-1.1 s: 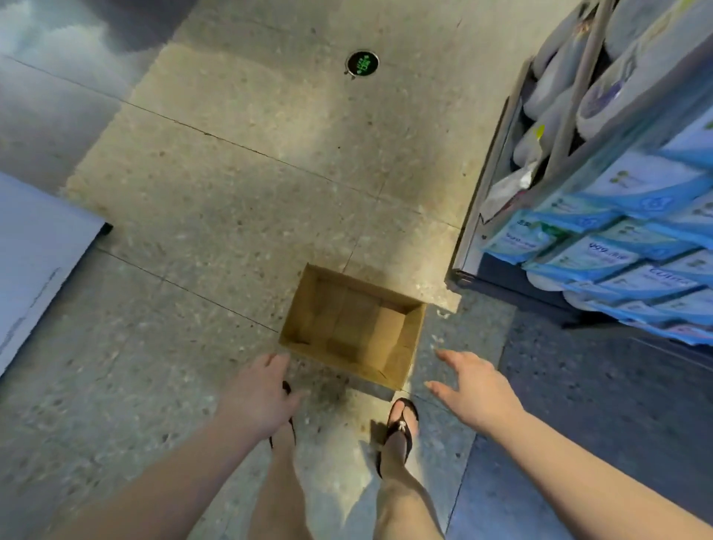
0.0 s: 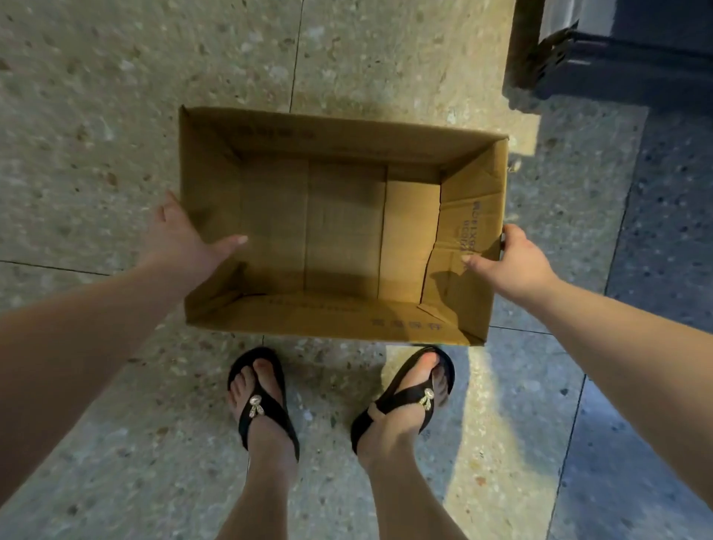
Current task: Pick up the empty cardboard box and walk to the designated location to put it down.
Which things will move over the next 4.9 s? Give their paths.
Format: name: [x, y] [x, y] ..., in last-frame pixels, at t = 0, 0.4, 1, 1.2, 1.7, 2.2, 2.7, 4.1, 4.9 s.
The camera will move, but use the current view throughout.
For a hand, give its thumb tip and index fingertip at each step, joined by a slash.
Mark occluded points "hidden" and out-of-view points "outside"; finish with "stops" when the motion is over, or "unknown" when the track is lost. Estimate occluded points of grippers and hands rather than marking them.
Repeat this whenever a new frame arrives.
left hand: [245, 235]/[169, 189] [253, 242]/[182, 198] unknown
right hand: [460, 254]/[493, 229] [476, 257]/[509, 240] unknown

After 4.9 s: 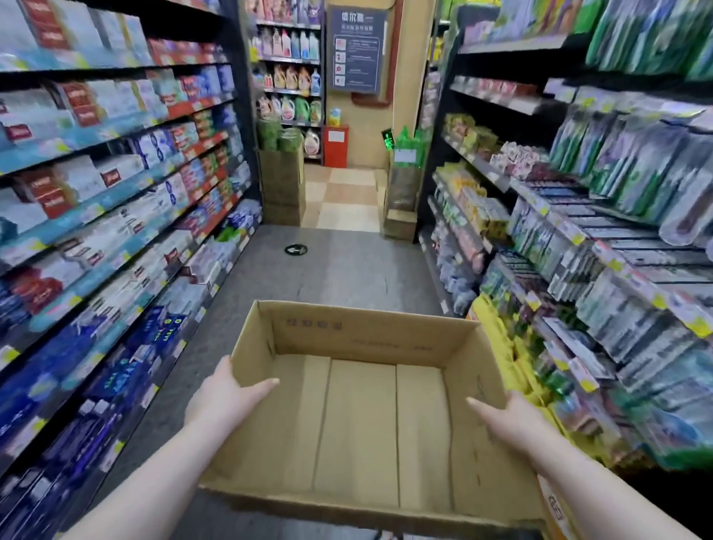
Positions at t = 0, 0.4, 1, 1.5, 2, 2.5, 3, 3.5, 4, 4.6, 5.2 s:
open brown cardboard box: [368, 418] [359, 291] [333, 215] [341, 189] [342, 168] [345, 153] [344, 147] [327, 153] [315, 165] [317, 200] [317, 220]
left hand: [277, 375]/[226, 353] [301, 273]/[263, 268] [293, 199]/[273, 197] [310, 175]/[292, 174] [316, 159]/[300, 159] [322, 147]/[309, 146] [324, 144]/[309, 146] [311, 154]/[299, 157] [305, 169]/[296, 173] [315, 206]/[309, 211] [318, 226]/[311, 231]
right hand: [465, 397]/[505, 394] [420, 275]/[442, 279] [375, 208]/[392, 215] [374, 184]/[387, 191] [370, 162]/[380, 166] [368, 148]/[377, 153] [361, 140]/[367, 143] [336, 145]/[339, 148] [321, 158]/[323, 160] [321, 192]/[318, 193] [324, 211]/[320, 212]

